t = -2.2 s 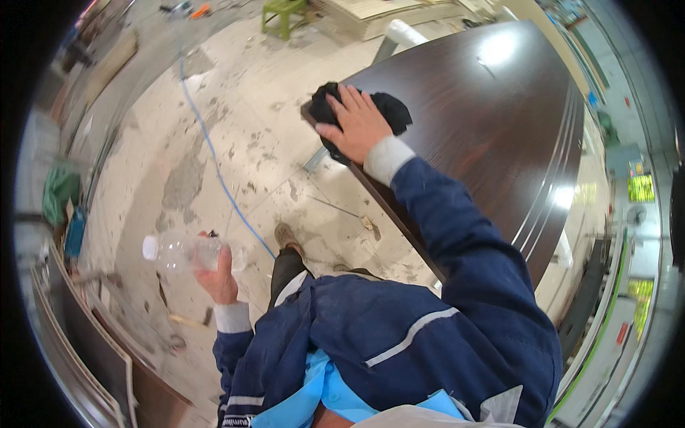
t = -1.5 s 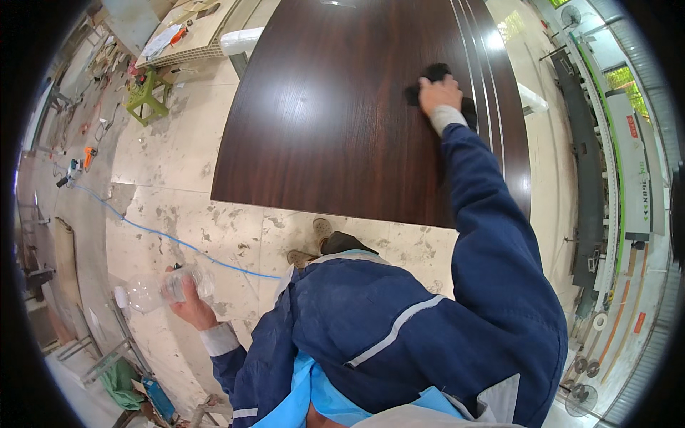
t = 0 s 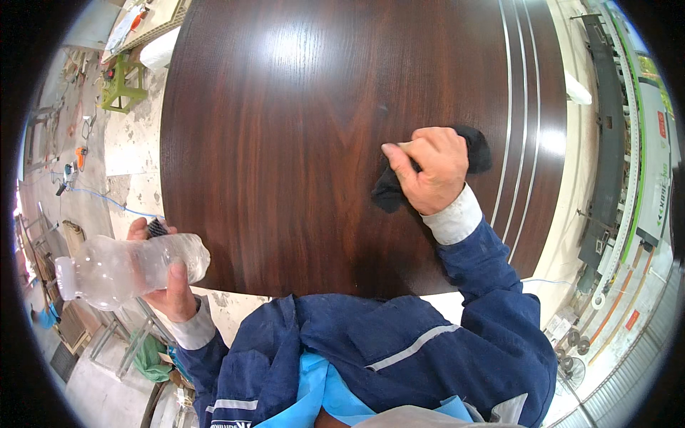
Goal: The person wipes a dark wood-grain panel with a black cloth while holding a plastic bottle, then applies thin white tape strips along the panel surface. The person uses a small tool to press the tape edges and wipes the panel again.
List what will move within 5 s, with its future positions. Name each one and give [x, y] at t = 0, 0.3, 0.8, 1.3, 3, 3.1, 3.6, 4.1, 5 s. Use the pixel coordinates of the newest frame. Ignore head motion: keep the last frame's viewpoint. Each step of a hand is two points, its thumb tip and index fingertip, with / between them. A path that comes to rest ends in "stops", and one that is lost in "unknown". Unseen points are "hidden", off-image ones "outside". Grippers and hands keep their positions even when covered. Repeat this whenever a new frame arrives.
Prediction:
black cloth: [430, 166] [430, 141] [428, 144] [428, 144] [371, 174] [370, 180] [419, 129] [412, 150] [413, 141]
clear plastic bottle: [134, 267] [133, 190] [146, 153] [151, 160] [291, 180] [296, 169] [231, 80] [169, 96] [174, 112]
small glue bottle with nozzle: [156, 229] [167, 149] [187, 115] [195, 117] [231, 146] [234, 137] [175, 85] [222, 75] [236, 79]
left hand: [175, 262]/[135, 227] [176, 190]/[140, 144] [192, 151]/[161, 107] [203, 166]/[168, 111] [276, 220]/[253, 173] [276, 206]/[255, 164] [246, 135]/[234, 96] [207, 124]/[192, 68] [238, 153]/[214, 75]
right hand: [385, 156]/[400, 145] [395, 116]/[416, 119] [392, 114]/[418, 120] [397, 120]/[410, 116] [375, 156]/[362, 147] [373, 175]/[373, 155] [396, 137]/[384, 105] [399, 150]/[385, 115] [409, 139]/[400, 105]

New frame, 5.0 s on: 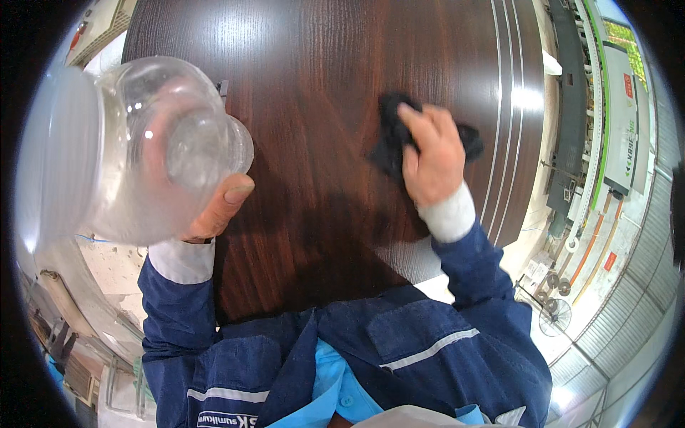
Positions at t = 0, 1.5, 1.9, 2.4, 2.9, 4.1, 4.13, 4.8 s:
black cloth: [415, 137] [419, 134] [417, 169] [417, 127] [413, 164] [476, 97] [468, 114] [489, 108]
clear plastic bottle: [144, 152] [177, 128] [166, 128] [150, 130] [151, 145] [152, 139] [151, 140] [176, 116]
small glue bottle with nozzle: [222, 91] hidden hidden [230, 85] [232, 86] [213, 91] [211, 91] [227, 75]
left hand: [246, 190]/[187, 88] [263, 180]/[200, 76] [256, 175]/[198, 86] [251, 182]/[187, 83] [258, 183]/[191, 83] [223, 171]/[180, 85] [222, 171]/[179, 86] [235, 136]/[184, 74]
right hand: [409, 133]/[401, 100] [403, 111]/[419, 110] [409, 154]/[402, 120] [406, 145]/[398, 110] [402, 155]/[397, 124] [455, 76]/[474, 76] [451, 89]/[472, 87] [467, 108]/[476, 90]

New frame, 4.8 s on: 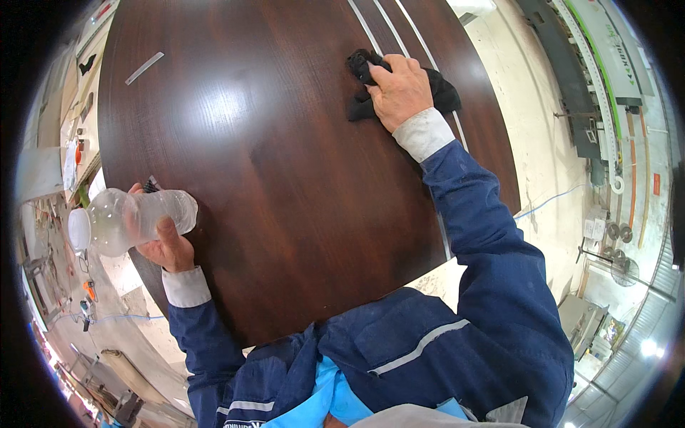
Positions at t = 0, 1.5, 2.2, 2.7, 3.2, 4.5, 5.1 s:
black cloth: [398, 88] [396, 97] [391, 71] [388, 49] [287, 96] [450, 182] [455, 125]
clear plastic bottle: [133, 219] [140, 229] [137, 226] [138, 226] [133, 220] [218, 406] [230, 405]
small glue bottle with nozzle: [152, 185] [156, 186] [156, 185] [157, 185] [153, 185] [220, 386] [227, 388]
left hand: [163, 221]/[134, 192] [173, 222]/[141, 192] [165, 224]/[138, 194] [169, 226]/[143, 195] [158, 220]/[137, 192] [230, 409]/[206, 387] [237, 406]/[217, 390]
right hand: [376, 101]/[373, 79] [379, 101]/[369, 83] [346, 90]/[369, 48] [350, 68]/[365, 24] [263, 157]/[249, 113] [405, 185]/[418, 165] [432, 107]/[454, 93]

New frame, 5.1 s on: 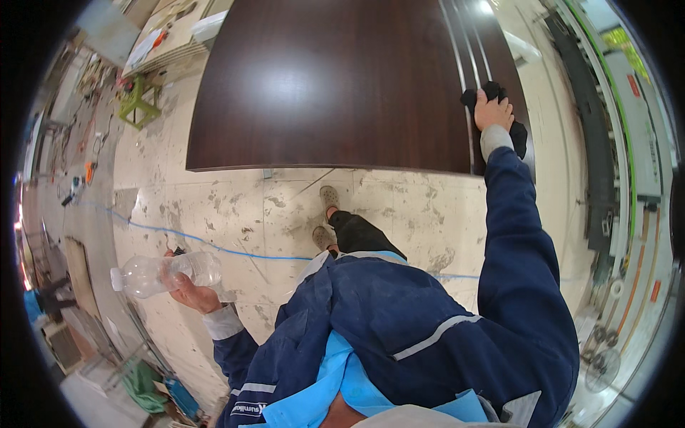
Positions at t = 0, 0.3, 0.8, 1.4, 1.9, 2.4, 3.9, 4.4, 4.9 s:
black cloth: [492, 113] [346, 47] [296, 29] [336, 15] [379, 97] [430, 21] outside outside outside
clear plastic bottle: [166, 274] [162, 253] [146, 282] [98, 189] [96, 148] [108, 59] outside outside outside
small glue bottle with nozzle: [178, 253] [177, 230] [154, 257] [111, 175] [110, 141] [119, 56] outside outside outside
left hand: [174, 275]/[164, 254] [178, 253]/[165, 235] [147, 279]/[146, 265] [104, 185]/[104, 179] [100, 148]/[105, 143] [110, 58]/[113, 59] outside outside outside
right hand: [478, 89]/[496, 92] [310, 52]/[319, 37] [264, 37]/[273, 18] [310, 8]/[335, 1] [364, 81]/[397, 81] [419, 5]/[443, 15] outside outside outside

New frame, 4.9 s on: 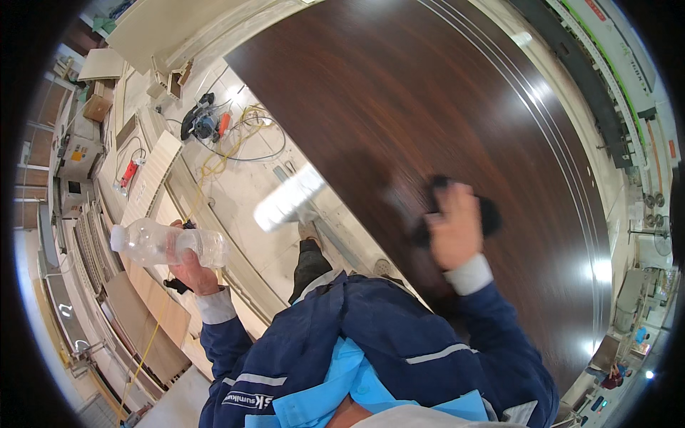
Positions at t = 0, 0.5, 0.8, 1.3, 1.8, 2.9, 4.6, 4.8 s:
black cloth: [455, 210] [400, 38] [295, 85] [312, 58] [312, 54] [296, 76] [296, 96] [285, 100]
clear plastic bottle: [168, 244] [160, 194] [174, 200] [176, 195] [174, 176] [184, 84] [250, 35] [249, 33]
small glue bottle with nozzle: [188, 225] [172, 182] [185, 189] hidden hidden hidden [230, 34] [228, 33]
left hand: [184, 252]/[173, 226] [174, 192]/[164, 185] [187, 197]/[178, 192] [187, 192]/[182, 187] [187, 176]/[182, 169] [189, 89]/[192, 80] [259, 37]/[259, 34] [258, 33]/[259, 30]
right hand: [432, 219]/[441, 193] [374, 26]/[392, 29] [266, 93]/[270, 71] [291, 68]/[295, 58] [289, 56]/[300, 44] [288, 86]/[284, 67] [279, 115]/[271, 98] [269, 118]/[259, 102]

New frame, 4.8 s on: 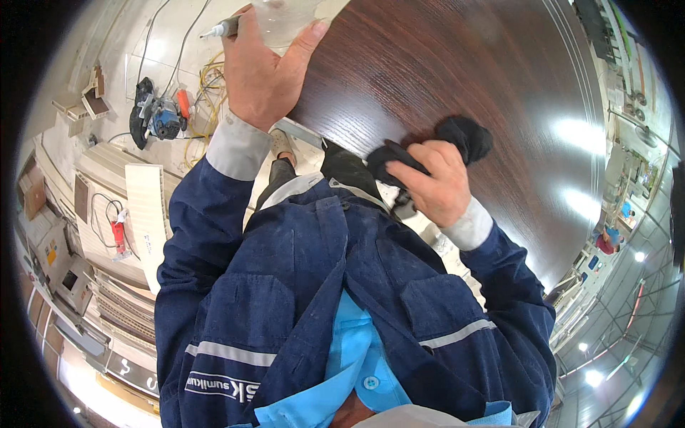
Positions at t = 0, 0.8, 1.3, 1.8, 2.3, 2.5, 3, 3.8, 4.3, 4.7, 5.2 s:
black cloth: [428, 156] [426, 129] [420, 93] [440, 131] [412, 110] [413, 106] [425, 103] [435, 141] [436, 144] [451, 130] [491, 48]
clear plastic bottle: [285, 17] outside outside outside outside outside outside outside outside outside outside
left hand: [325, 22]/[302, 3] [321, 23]/[291, 6] [314, 23]/[286, 6] [321, 21]/[291, 4] [321, 21]/[291, 1] [321, 22]/[289, 1] [321, 20]/[289, 1] [319, 22]/[281, 4] [319, 18]/[279, 2] [304, 17]/[280, 7] [298, 23]/[264, 3]
right hand: [404, 177]/[386, 161] [394, 142]/[380, 126] [401, 109]/[389, 90] [391, 134]/[409, 123] [382, 66]/[397, 67] [384, 62]/[399, 63] [402, 75]/[414, 64] [399, 167]/[384, 150] [393, 168]/[381, 150] [390, 142]/[393, 126] [460, 21]/[477, 16]

